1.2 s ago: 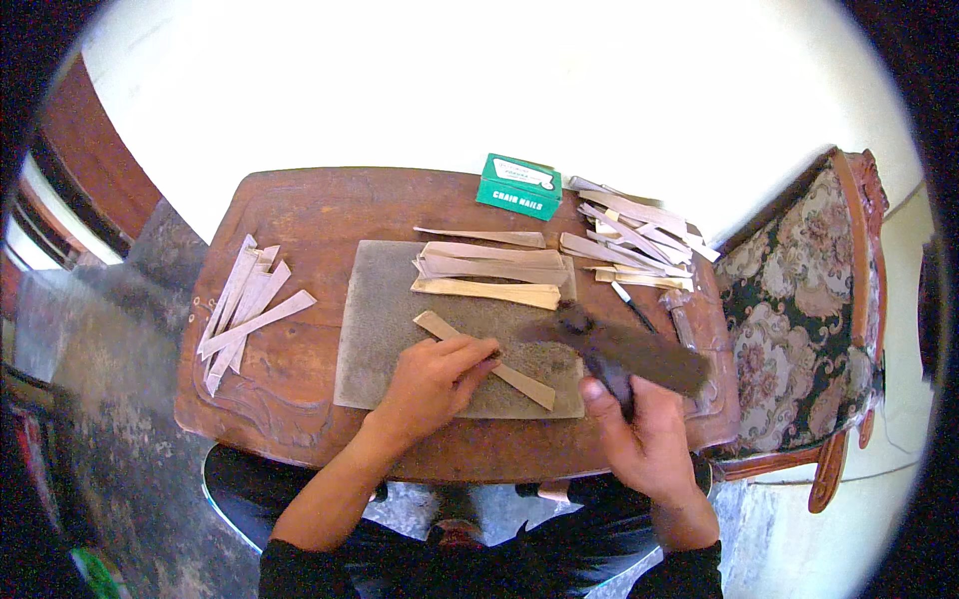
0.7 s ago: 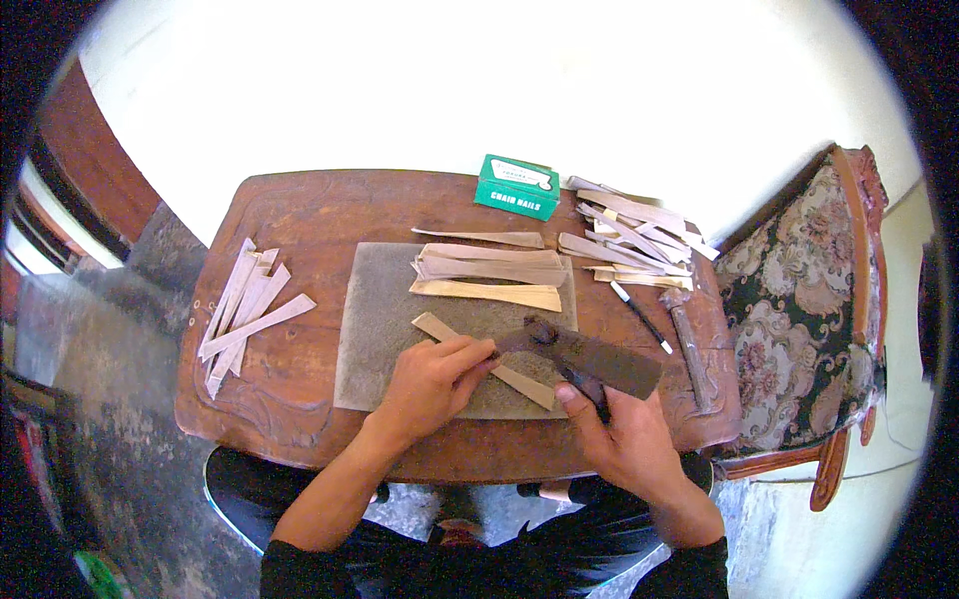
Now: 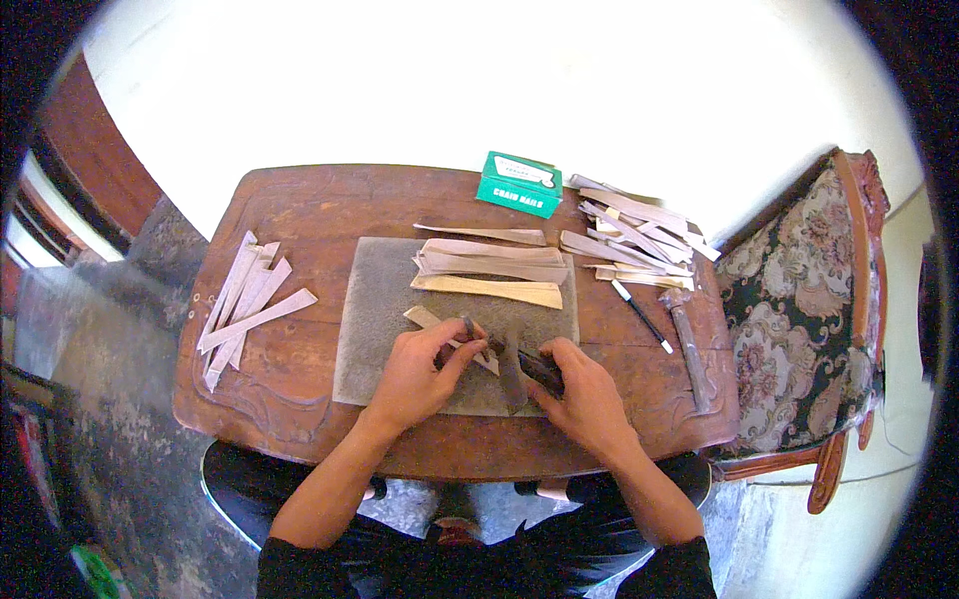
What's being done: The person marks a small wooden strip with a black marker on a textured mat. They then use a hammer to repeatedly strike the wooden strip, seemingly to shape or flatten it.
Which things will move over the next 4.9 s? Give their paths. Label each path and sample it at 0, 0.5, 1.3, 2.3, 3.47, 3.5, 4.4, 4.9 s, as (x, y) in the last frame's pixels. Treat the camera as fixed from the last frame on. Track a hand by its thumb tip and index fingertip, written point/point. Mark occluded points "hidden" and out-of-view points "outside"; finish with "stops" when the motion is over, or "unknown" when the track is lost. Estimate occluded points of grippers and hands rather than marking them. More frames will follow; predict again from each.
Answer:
dark metal hammer: (520, 367) (521, 364) (587, 330) (591, 348) (584, 354) (592, 353) (549, 357) (584, 335)
small metal punch: (472, 332) (471, 331) (487, 348) (491, 351) (493, 350) (490, 350) (475, 337) (491, 352)
left hand: (479, 346)/(476, 338) (476, 345)/(473, 337) (485, 359)/(487, 342) (487, 362)/(489, 346) (489, 360)/(491, 342) (488, 359)/(490, 341) (481, 351)/(478, 341) (487, 366)/(490, 351)
right hand: (525, 381)/(542, 354) (523, 379)/(542, 355) (565, 370)/(574, 349) (566, 387)/(574, 356) (566, 384)/(568, 350) (566, 383)/(568, 347) (534, 381)/(560, 349) (565, 373)/(575, 343)

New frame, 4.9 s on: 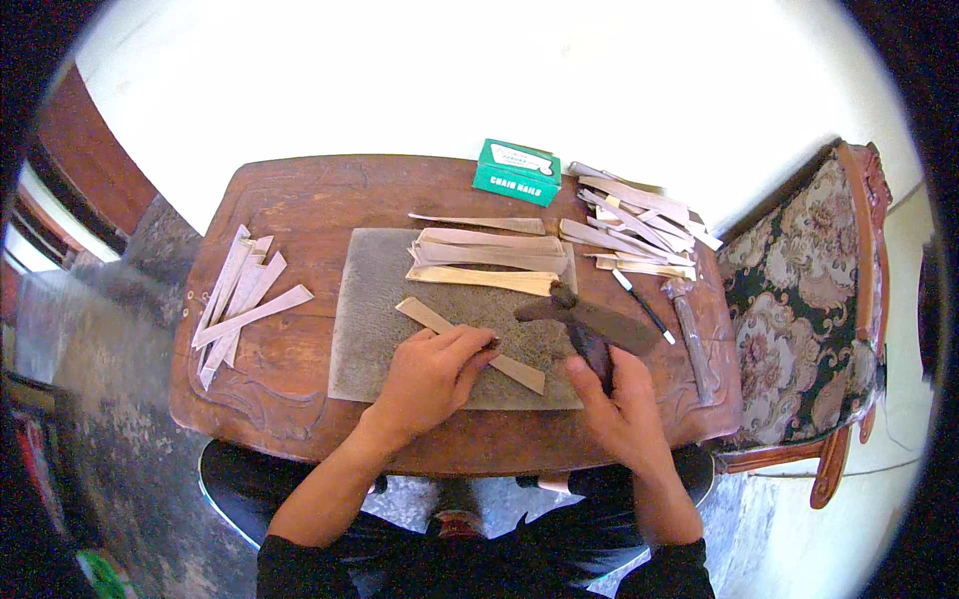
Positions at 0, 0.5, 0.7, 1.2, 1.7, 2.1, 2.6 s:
dark metal hammer: (586, 326) (583, 347) (580, 352) (630, 337) (639, 344) (611, 339) (609, 342)
right hand: (567, 366)/(577, 335) (564, 390)/(571, 347) (565, 391)/(575, 348) (589, 383)/(594, 345) (597, 388)/(601, 344) (579, 377)/(590, 362) (571, 373)/(583, 337)

